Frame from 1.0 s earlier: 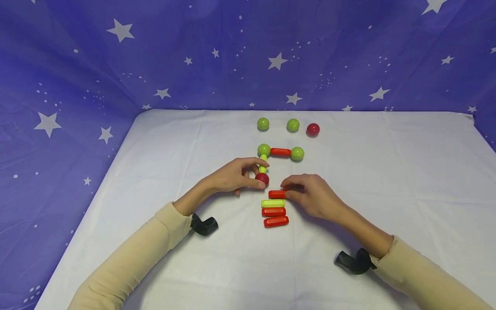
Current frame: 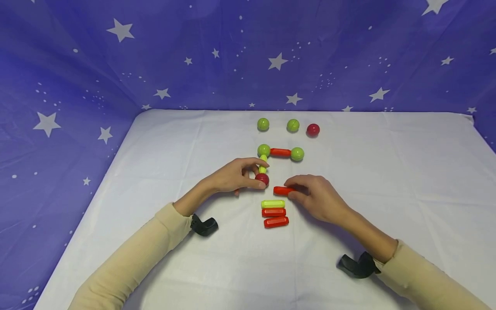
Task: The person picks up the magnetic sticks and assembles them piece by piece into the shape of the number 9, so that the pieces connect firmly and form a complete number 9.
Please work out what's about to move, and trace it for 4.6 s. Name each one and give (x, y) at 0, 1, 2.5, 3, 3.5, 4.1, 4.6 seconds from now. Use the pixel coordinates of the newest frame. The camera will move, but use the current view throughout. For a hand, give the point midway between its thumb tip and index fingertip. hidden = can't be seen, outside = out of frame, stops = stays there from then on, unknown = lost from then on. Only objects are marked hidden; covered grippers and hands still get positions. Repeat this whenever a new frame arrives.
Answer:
right hand: (286, 193) (282, 183) (282, 182) (284, 183) (289, 181) (308, 152) (314, 127)

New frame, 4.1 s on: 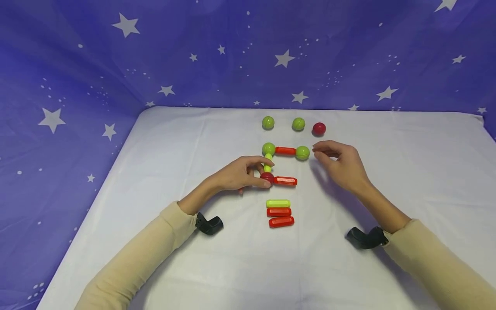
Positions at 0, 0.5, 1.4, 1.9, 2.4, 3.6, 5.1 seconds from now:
red magnetic ball: (319, 129) (319, 129) (318, 130) (318, 130) (318, 132) (312, 155) (304, 183)
right hand: (314, 151) (321, 126) (317, 129) (317, 130) (318, 132) (309, 156) (302, 186)

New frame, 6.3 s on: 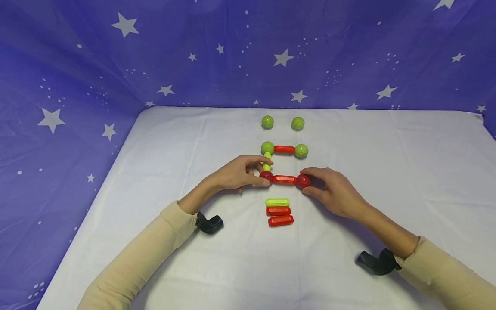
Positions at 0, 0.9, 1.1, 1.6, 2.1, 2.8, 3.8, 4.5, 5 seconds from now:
yellow-green magnetic stick: (277, 202) (277, 202) (277, 202) (277, 202) (282, 203) (302, 205) (302, 195) (310, 173) (311, 167)
right hand: (302, 183) (295, 191) (288, 196) (279, 203) (285, 204) (304, 205) (300, 198) (307, 173) (308, 169)

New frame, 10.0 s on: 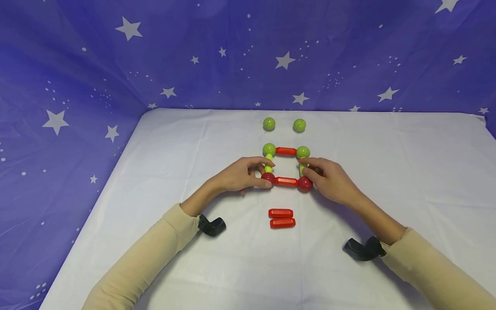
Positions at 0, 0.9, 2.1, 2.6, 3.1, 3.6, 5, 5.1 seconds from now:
red magnetic stick: (281, 213) (281, 213) (289, 214) (307, 216) (307, 215) (308, 211) stops
right hand: (301, 167) (289, 195) (292, 213) (310, 217) (305, 219) (304, 213) (301, 209) (301, 208)

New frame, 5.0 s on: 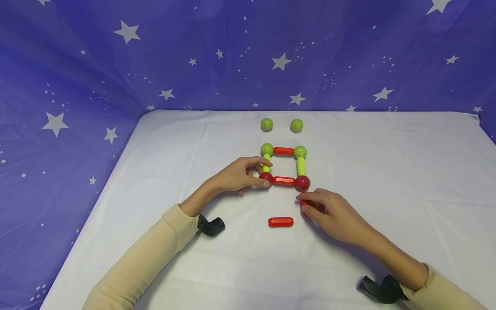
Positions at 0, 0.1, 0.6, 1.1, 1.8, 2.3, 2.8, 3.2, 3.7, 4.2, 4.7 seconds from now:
right hand: (299, 207) (298, 207) (298, 204) (297, 204) (297, 205) (304, 182) (305, 135) (296, 122) stops

